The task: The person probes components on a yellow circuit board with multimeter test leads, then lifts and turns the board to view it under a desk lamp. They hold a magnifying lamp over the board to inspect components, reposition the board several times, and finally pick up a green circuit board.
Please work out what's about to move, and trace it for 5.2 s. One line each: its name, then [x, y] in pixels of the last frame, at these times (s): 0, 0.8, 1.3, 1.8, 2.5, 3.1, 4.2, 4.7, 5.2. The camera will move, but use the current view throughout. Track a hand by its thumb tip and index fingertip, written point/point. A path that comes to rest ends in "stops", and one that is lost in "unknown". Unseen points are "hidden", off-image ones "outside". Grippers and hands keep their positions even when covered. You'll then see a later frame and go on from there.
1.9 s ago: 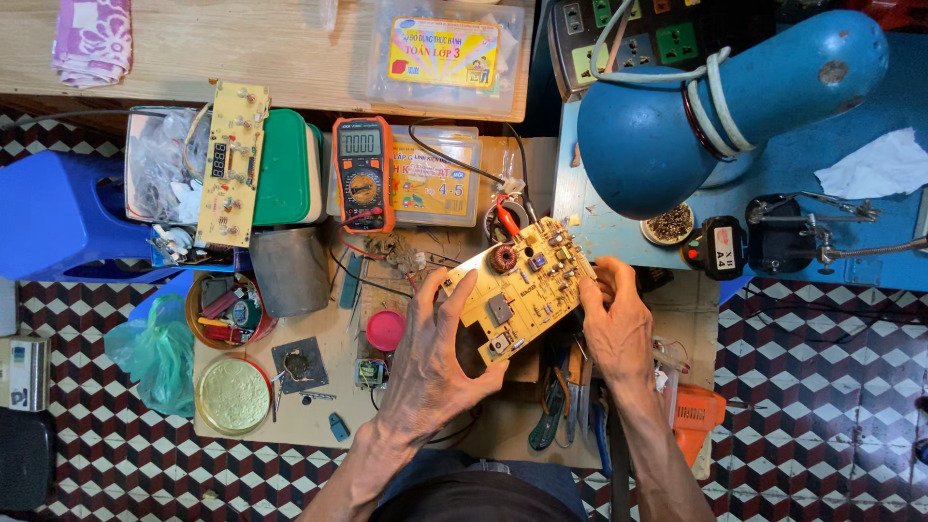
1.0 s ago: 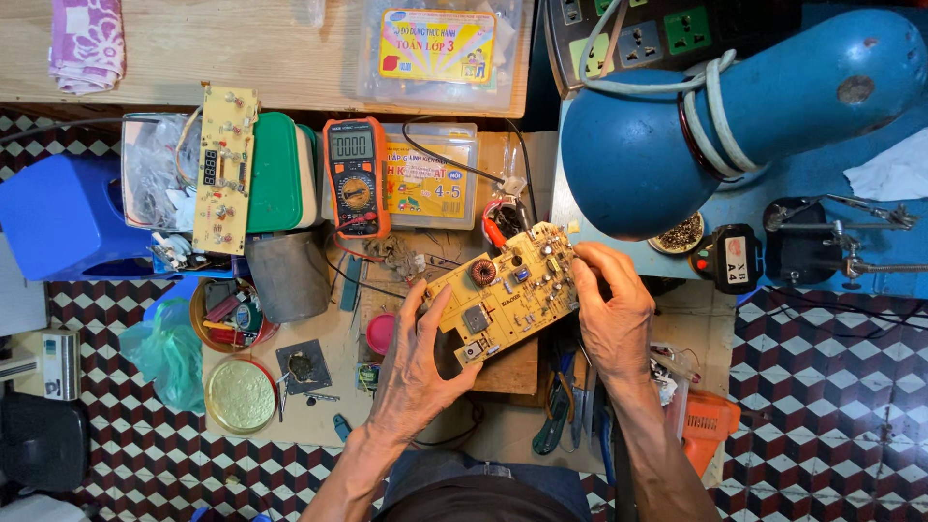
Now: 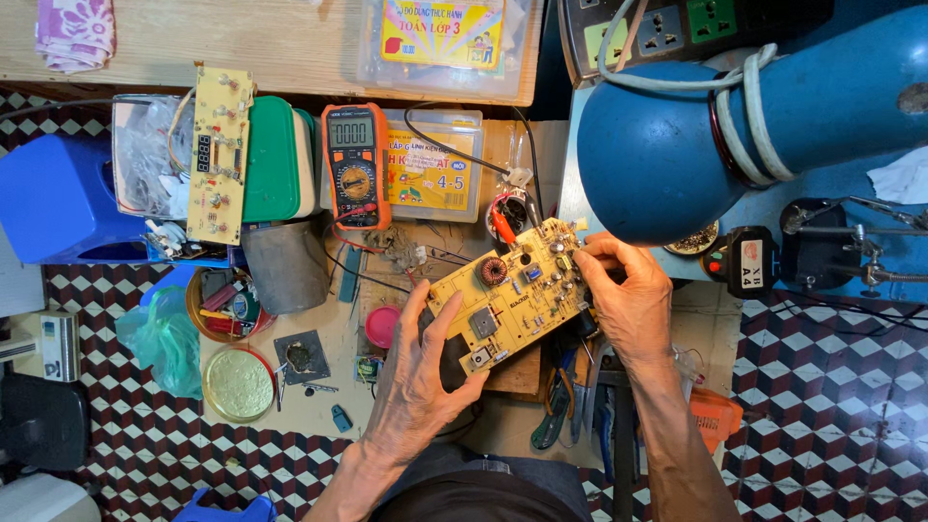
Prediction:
yellow circuit board with copper coil: [510, 296] [507, 295] [509, 295] [508, 299] [528, 316] [522, 304] [511, 305] stops
black magnifying glass with clip stand: [870, 265] [870, 265] [870, 265] [870, 265] outside outside [583, 288] stops
left hand: [485, 376]/[453, 295] [483, 377]/[455, 299] [484, 379]/[458, 303] [485, 375]/[457, 303] [497, 379]/[457, 300] [507, 380]/[469, 292] [494, 378]/[459, 297] stops
right hand: [579, 257]/[585, 251] [578, 253]/[583, 252] [579, 253]/[583, 254] [578, 254]/[583, 256] outside outside [597, 350]/[601, 319] stops

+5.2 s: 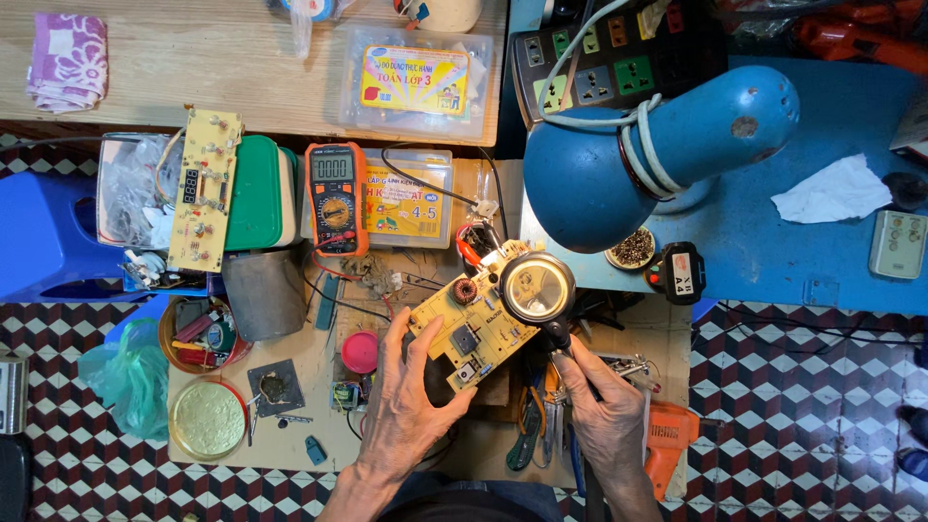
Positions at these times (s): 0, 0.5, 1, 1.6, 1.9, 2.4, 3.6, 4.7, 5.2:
yellow circuit board with copper coil: [477, 316] [477, 317] [479, 318] [494, 310] [487, 316] [506, 332] stops
black magnifying glass with clip stand: [544, 306] [544, 305] [542, 306] [625, 318] [596, 324] [584, 353] [532, 410] [495, 499] outside
white tissue: [832, 193] [832, 193] [832, 193] [832, 193] [832, 193] [832, 193] [722, 335] outside [551, 521]
left hand: [469, 398]/[432, 318] [472, 397]/[434, 317] [474, 399]/[434, 319] [483, 384]/[439, 317] [465, 382]/[425, 329] [416, 406]/[411, 376] [534, 453]/[541, 446] outside outside
right hand: [562, 366]/[565, 339] [562, 365]/[563, 338] [559, 367]/[563, 340] [611, 372]/[601, 377] [597, 385]/[593, 368] [582, 422]/[584, 403] [719, 354]/[722, 336] outside [577, 506]/[573, 470]

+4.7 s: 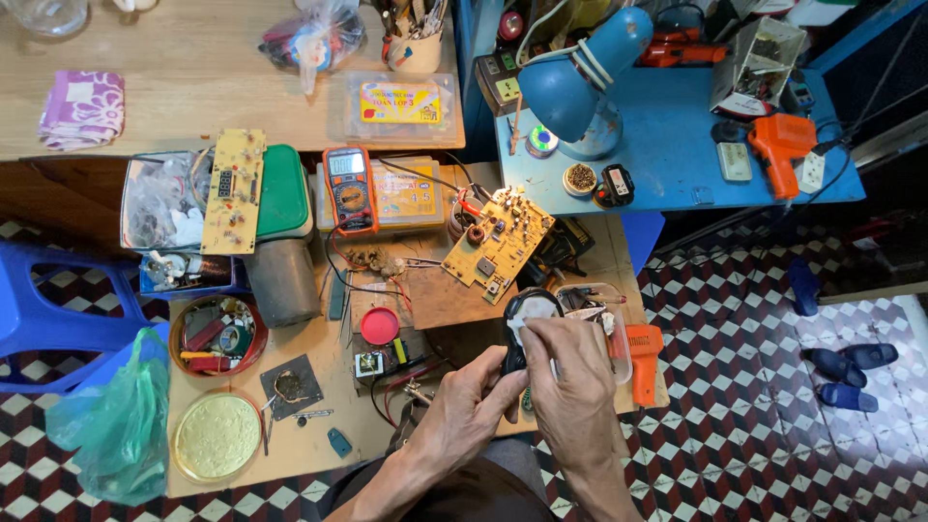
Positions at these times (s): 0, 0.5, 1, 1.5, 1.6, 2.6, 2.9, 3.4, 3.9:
black magnifying glass with clip stand: [519, 336] [543, 364] [532, 373] [538, 376] [531, 367] [578, 306] [617, 305] [587, 264] [576, 263]
white tissue: [535, 313] [559, 352] [568, 395] [564, 408] [579, 394] [633, 159] stops
left hand: [526, 377]/[525, 370] [525, 388]/[525, 407] [511, 378]/[514, 418] [511, 381]/[514, 418] [505, 371]/[515, 408] [581, 305]/[591, 302] [483, 286]/[463, 264] [487, 324]/[437, 260] [502, 344]/[456, 268]
right hand: [529, 339]/[535, 324] [573, 348]/[564, 330] [568, 373]/[549, 351] [566, 376]/[546, 364] [582, 371]/[562, 359] [594, 357]/[578, 348] [616, 347]/[603, 342] [591, 300]/[576, 309] [579, 296]/[567, 309]

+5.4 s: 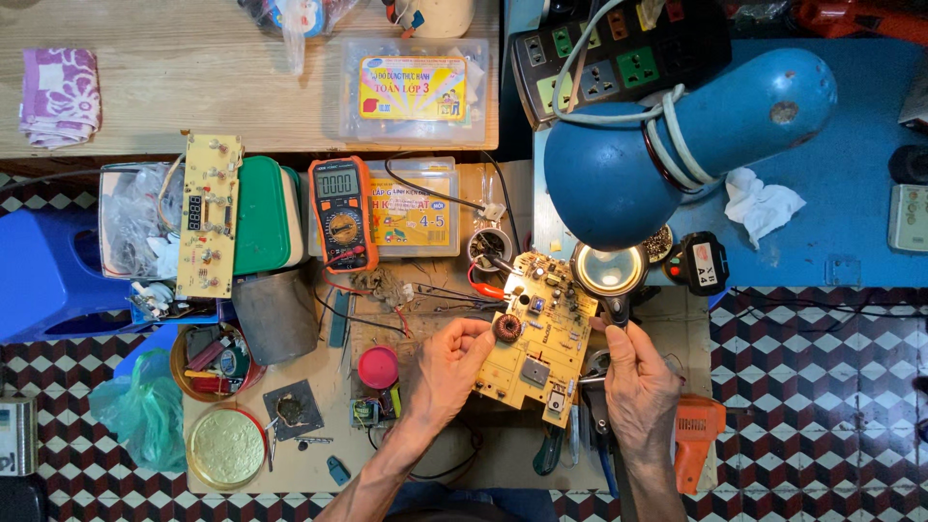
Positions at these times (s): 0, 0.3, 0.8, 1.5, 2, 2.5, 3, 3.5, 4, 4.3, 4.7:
black magnifying glass with clip stand: [612, 284] [623, 297] [622, 306] [619, 294] [566, 294] [558, 294] [554, 293] stops
left hand: [490, 338]/[492, 333] [496, 346]/[499, 342] [507, 348]/[508, 341] [512, 344]/[513, 341] [511, 347]/[512, 343] [510, 351]/[508, 344] [506, 353]/[504, 344] stops
right hand: [612, 334]/[599, 318] [621, 346]/[608, 339] [625, 362]/[615, 346] [626, 354]/[616, 336] [588, 347]/[579, 331] [582, 344]/[573, 324] [577, 346]/[572, 324] [574, 351]/[568, 331] stops

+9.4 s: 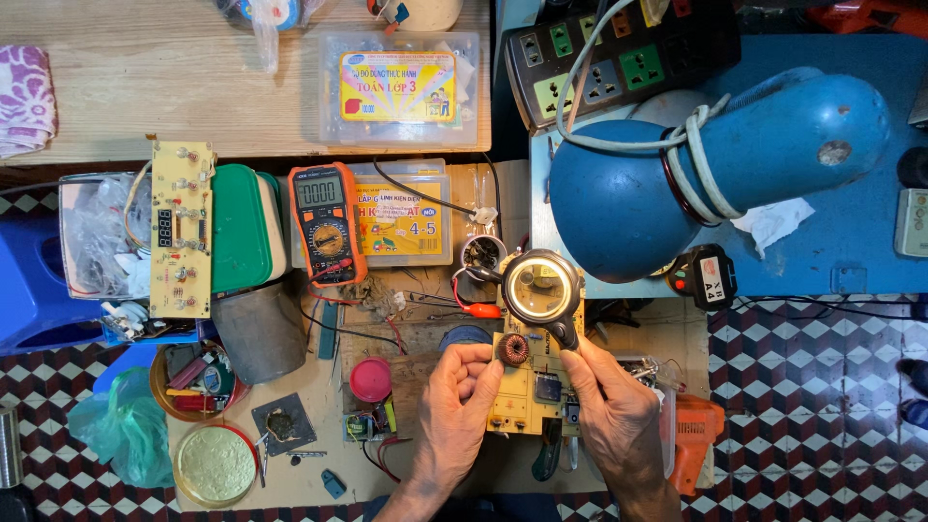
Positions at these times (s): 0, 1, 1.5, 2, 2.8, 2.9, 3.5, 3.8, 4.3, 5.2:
yellow circuit board with copper coil: [536, 360] [534, 359] [533, 359] [532, 359] [530, 360] [530, 360] [529, 358] [528, 357] [527, 353] [525, 329]
black magnifying glass with clip stand: [547, 306] [546, 301] [542, 303] [541, 302] [539, 306] [538, 306] [540, 306] [539, 308] [552, 313] [682, 371]
left hand: [495, 368]/[495, 359] [494, 368]/[493, 358] [493, 368]/[492, 357] [491, 367]/[492, 356] [489, 366]/[489, 357] [488, 367]/[488, 358] [488, 366]/[488, 359] [487, 366]/[487, 359] [486, 364]/[485, 357] [479, 347]/[476, 341]
right hand: [569, 363]/[564, 338] [568, 358]/[566, 332] [563, 358]/[562, 332] [564, 358]/[562, 332] [560, 360]/[557, 337] [561, 361]/[557, 339] [561, 360]/[557, 334] [561, 360]/[556, 335] [574, 368]/[572, 344] [665, 414]/[648, 411]

